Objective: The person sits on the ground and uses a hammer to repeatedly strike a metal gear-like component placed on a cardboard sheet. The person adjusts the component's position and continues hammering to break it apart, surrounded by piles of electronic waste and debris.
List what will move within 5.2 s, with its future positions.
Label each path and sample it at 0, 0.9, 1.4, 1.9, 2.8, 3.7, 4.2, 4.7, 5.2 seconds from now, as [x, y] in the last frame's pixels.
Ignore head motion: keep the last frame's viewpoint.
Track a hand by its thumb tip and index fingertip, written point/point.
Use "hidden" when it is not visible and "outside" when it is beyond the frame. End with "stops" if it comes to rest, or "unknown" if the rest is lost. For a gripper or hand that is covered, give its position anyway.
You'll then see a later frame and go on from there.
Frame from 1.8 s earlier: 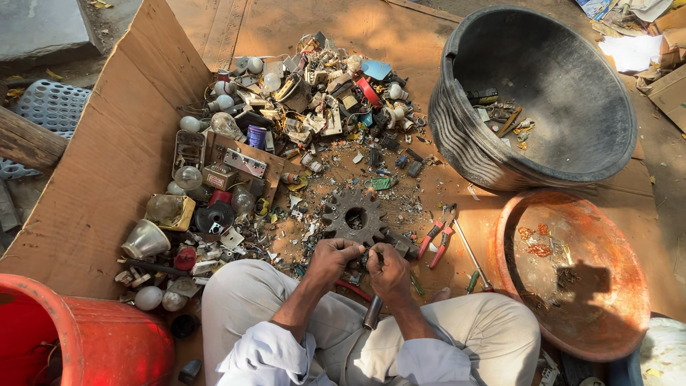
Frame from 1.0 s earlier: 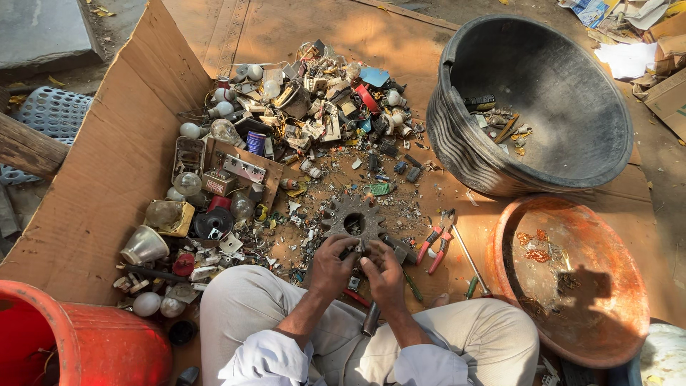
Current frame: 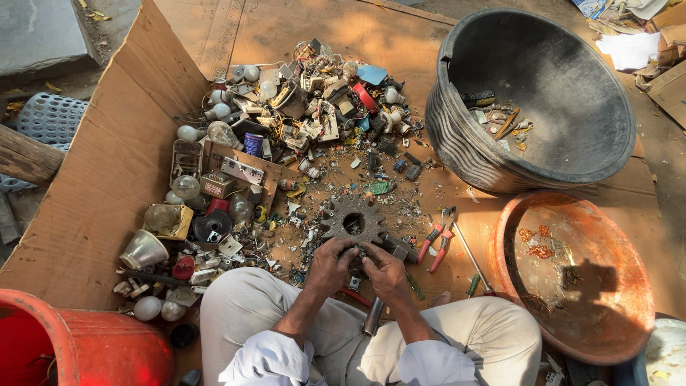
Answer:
small dark electrical component: [358, 252] [363, 252] [346, 238] [307, 230] [313, 232] [315, 239] [329, 259] [333, 265] [338, 273]
left hand: [356, 250]/[355, 243] [358, 251]/[359, 242] [338, 234]/[344, 228] [297, 222]/[299, 217] [309, 220]/[318, 213] [311, 227]/[316, 226] [336, 256]/[339, 251] [265, 235]/[267, 235] [324, 267]/[333, 243]
right hand: [365, 259]/[361, 244] [368, 258]/[362, 244] [374, 256]/[370, 249] [380, 252]/[379, 245] [334, 276]/[341, 277] [426, 266]/[425, 254] [430, 266]/[427, 255] [346, 277]/[350, 257] [339, 282]/[335, 266]

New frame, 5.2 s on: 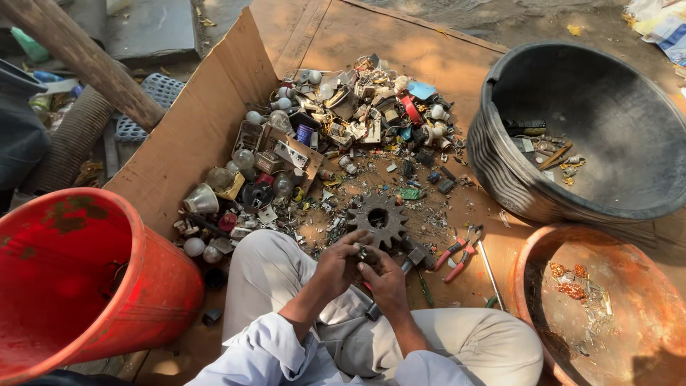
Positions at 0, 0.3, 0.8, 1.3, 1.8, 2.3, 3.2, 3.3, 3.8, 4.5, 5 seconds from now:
metal hammer with a dark handle: [398, 279] [398, 279] [398, 279] [398, 279] [398, 279] [398, 279] [398, 279] [398, 279] [398, 279] [406, 276] [418, 257]
small dark electrical component: [364, 255] [366, 254] [368, 253] [330, 226] [345, 226] [346, 228] [372, 241] [377, 236] [380, 239] [359, 219] [363, 220]
left hand: [354, 247]/[365, 229] [361, 246]/[367, 242] [360, 249]/[366, 251] [340, 223]/[340, 220] [348, 224]/[348, 221] [349, 226]/[350, 226] [369, 237]/[376, 233] [371, 237]/[377, 230] [369, 235]/[374, 236] [358, 217]/[358, 222] [359, 216]/[359, 220]
right hand: [364, 263]/[363, 249] [369, 259]/[372, 247] [373, 257]/[376, 248] [382, 247]/[388, 239] [369, 250]/[374, 239] [362, 257]/[363, 234] [379, 250]/[373, 232] [379, 249]/[382, 227] [380, 243]/[385, 228] [407, 268]/[417, 265] [407, 257]/[413, 253]

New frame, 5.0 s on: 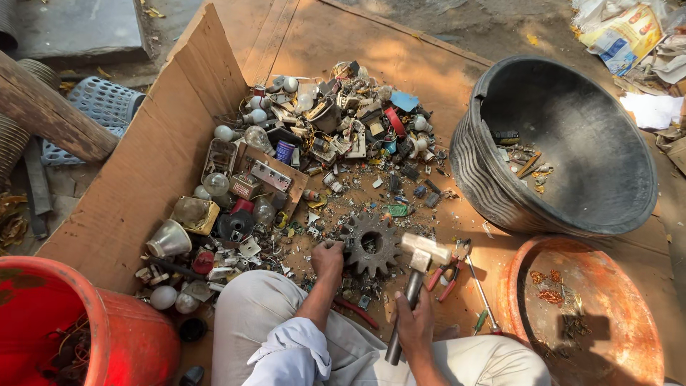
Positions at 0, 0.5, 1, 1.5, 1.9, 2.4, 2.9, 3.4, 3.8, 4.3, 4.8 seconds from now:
metal hammer with a dark handle: [411, 292] [376, 263] [384, 265] [383, 264] [381, 267] [386, 267] [379, 264] [389, 280] [384, 292] [384, 298] [384, 298]
small dark electrical component: [344, 246] [343, 241] [345, 245] [343, 243] [347, 245] [344, 244] [345, 243] [345, 240] [336, 239] [331, 233] [348, 241]
left hand: [340, 242]/[340, 245] [342, 240]/[343, 242] [342, 239]/[344, 243] [336, 239]/[338, 243] [340, 239]/[339, 243] [341, 239]/[338, 243] [341, 239]/[339, 242] [338, 232]/[337, 235] [324, 226]/[329, 230] [318, 220]/[322, 225] [341, 229]/[344, 233]
right hand: [398, 292]/[404, 285] [372, 276]/[385, 251] [378, 277]/[393, 254] [377, 278]/[389, 258] [375, 283]/[390, 257] [379, 279]/[393, 256] [374, 277]/[388, 253] [382, 283]/[384, 287] [379, 280]/[389, 272] [353, 240]/[357, 241] [506, 273]/[522, 268]

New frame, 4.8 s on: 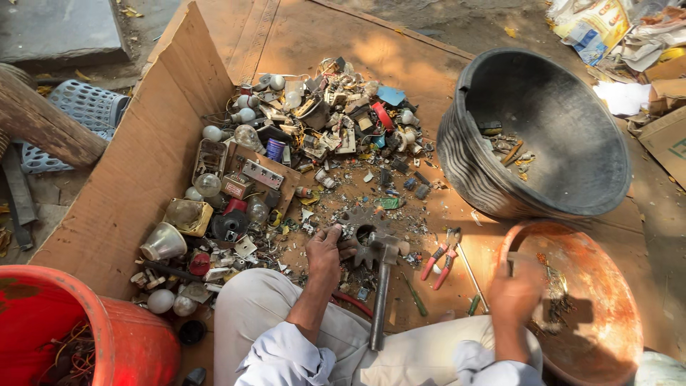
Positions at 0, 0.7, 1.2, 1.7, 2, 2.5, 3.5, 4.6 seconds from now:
metal hammer with a dark handle: [383, 287] [383, 287] [383, 287] [383, 287] [383, 287] [383, 287] [385, 298] [374, 272]
small dark electrical component: [344, 236] [380, 299] [378, 309] [358, 299] [367, 297] [384, 295] [357, 243] [350, 238]
left hand: [336, 225]/[339, 228] [366, 285]/[374, 284] [366, 294]/[372, 291] [350, 284]/[358, 285] [361, 291]/[360, 281] [367, 297]/[368, 292] [357, 253]/[352, 252] [304, 232]/[313, 228]
right hand: [500, 262]/[514, 256] [386, 286]/[381, 283] [382, 305]/[382, 294] [424, 290]/[422, 289] [455, 299]/[460, 283] [374, 309]/[369, 271] [385, 286]/[389, 278] [374, 279]/[385, 270]

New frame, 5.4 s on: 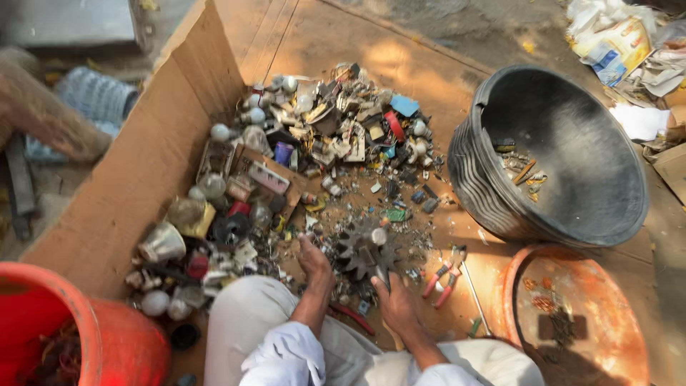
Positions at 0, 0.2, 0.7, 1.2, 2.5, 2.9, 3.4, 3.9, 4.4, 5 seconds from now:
metal hammer with a dark handle: [383, 273] [427, 257] [392, 272] [381, 277] [406, 306] [396, 294] [413, 269] [405, 277] [409, 283] [409, 283]
small dark electrical component: [353, 245] [353, 245] hidden hidden [356, 254] [353, 247] [351, 257] [364, 274] [384, 291] [353, 256]
left hand: [298, 236]/[313, 234] [301, 236]/[317, 233] [303, 233]/[318, 232] [301, 235]/[316, 233] [350, 259]/[349, 253] [348, 245]/[343, 248] [351, 259]/[348, 261] [364, 276]/[362, 272] [386, 289]/[379, 289] [354, 254]/[348, 244]
right hand: [376, 277]/[383, 278] [422, 277]/[419, 275] [384, 278]/[395, 283] [375, 282]/[388, 283] [401, 300]/[398, 310] [393, 293]/[388, 301] [402, 280]/[411, 276] [396, 286]/[413, 269] [417, 286]/[411, 286] [387, 304]/[388, 305]

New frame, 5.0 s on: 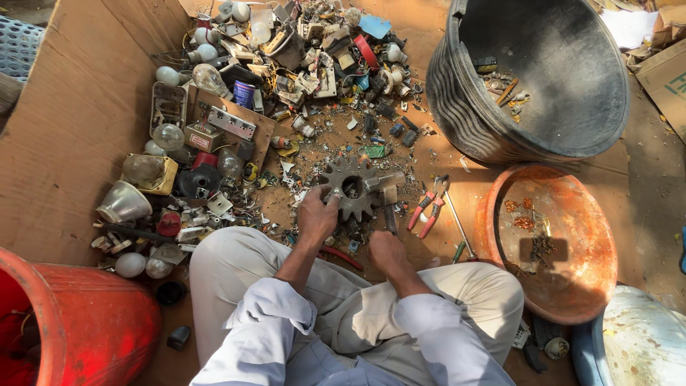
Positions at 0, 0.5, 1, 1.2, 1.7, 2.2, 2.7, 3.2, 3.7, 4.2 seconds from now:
metal hammer with a dark handle: [390, 217] [390, 217] [390, 217] [390, 217] [390, 217] [390, 217] [399, 221] [387, 226] [371, 210] [369, 201]
small dark electrical component: [333, 195] [329, 196] [335, 197] [349, 208] [353, 212] [348, 209] [333, 198] [335, 195] [329, 187] [329, 187]
left hand: [336, 195]/[329, 186] [339, 196]/[332, 189] [343, 197]/[336, 190] [357, 211]/[354, 208] [356, 212]/[353, 208] [354, 213]/[352, 209] [335, 199]/[332, 196] [331, 199]/[329, 194] [286, 183]/[293, 183] [274, 182]/[280, 180]
right hand: [374, 242]/[374, 244] [375, 239]/[373, 240] [384, 236]/[380, 234] [407, 242]/[403, 237] [388, 240]/[389, 242] [371, 235]/[376, 231] [390, 216]/[396, 207] [378, 220]/[380, 225] [366, 212]/[366, 218] [365, 199]/[369, 209]

